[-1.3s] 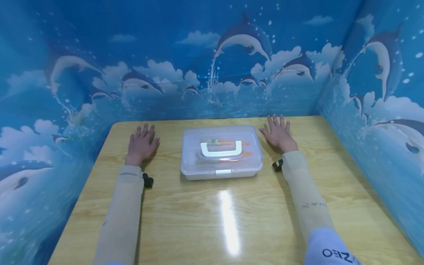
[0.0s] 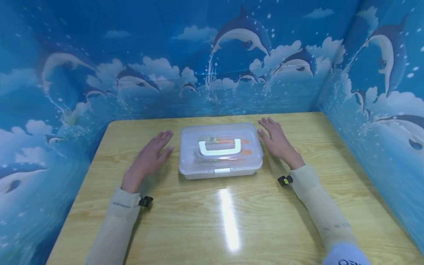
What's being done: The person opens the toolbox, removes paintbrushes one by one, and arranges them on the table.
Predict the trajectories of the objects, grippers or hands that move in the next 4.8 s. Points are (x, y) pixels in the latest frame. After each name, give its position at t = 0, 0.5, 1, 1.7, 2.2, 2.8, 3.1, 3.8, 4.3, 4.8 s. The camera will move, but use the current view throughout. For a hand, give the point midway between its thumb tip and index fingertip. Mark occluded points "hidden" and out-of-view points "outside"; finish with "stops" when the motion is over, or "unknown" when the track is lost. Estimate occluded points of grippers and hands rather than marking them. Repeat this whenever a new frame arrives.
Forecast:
left hand: (172, 140) (181, 152) (189, 163) (191, 166) stops
right hand: (259, 125) (253, 133) (241, 160) (224, 189) (225, 184) (226, 177) stops

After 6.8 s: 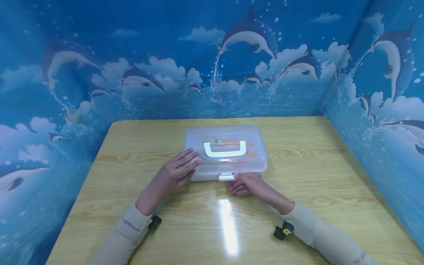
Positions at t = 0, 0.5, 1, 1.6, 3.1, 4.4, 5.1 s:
right hand: (231, 181) (231, 183) (230, 188) (230, 189) (254, 168) (257, 161) (256, 160)

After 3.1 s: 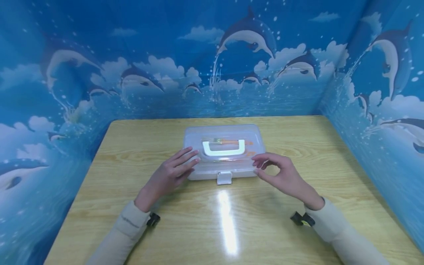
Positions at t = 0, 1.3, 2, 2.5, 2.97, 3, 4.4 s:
left hand: (194, 166) (196, 167) (196, 166) (196, 163) (196, 163) (196, 163) (183, 187)
right hand: (253, 167) (256, 160) (255, 159) (254, 159) (254, 158) (254, 158) (256, 146)

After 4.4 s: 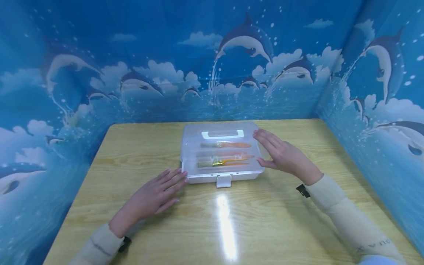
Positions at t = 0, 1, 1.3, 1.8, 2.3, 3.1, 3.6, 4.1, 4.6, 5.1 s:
translucent plastic toolbox: (223, 152) (223, 152) (223, 152) (222, 150) (221, 148) (222, 143) stops
right hand: (255, 148) (256, 136) (255, 131) (255, 127) (254, 119) (249, 102) (248, 98) (249, 94) stops

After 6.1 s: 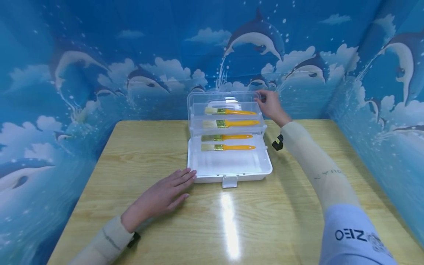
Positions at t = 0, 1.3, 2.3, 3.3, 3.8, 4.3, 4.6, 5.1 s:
right hand: (254, 95) (252, 107) (252, 111) (252, 112) (255, 116) (261, 118) (265, 120) (257, 124)

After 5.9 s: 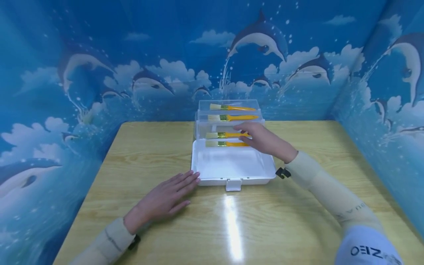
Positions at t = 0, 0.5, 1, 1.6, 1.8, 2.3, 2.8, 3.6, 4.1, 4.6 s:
right hand: (236, 136) (234, 141) (233, 143) (233, 144) (232, 144) (234, 144) (234, 144) (235, 143) stops

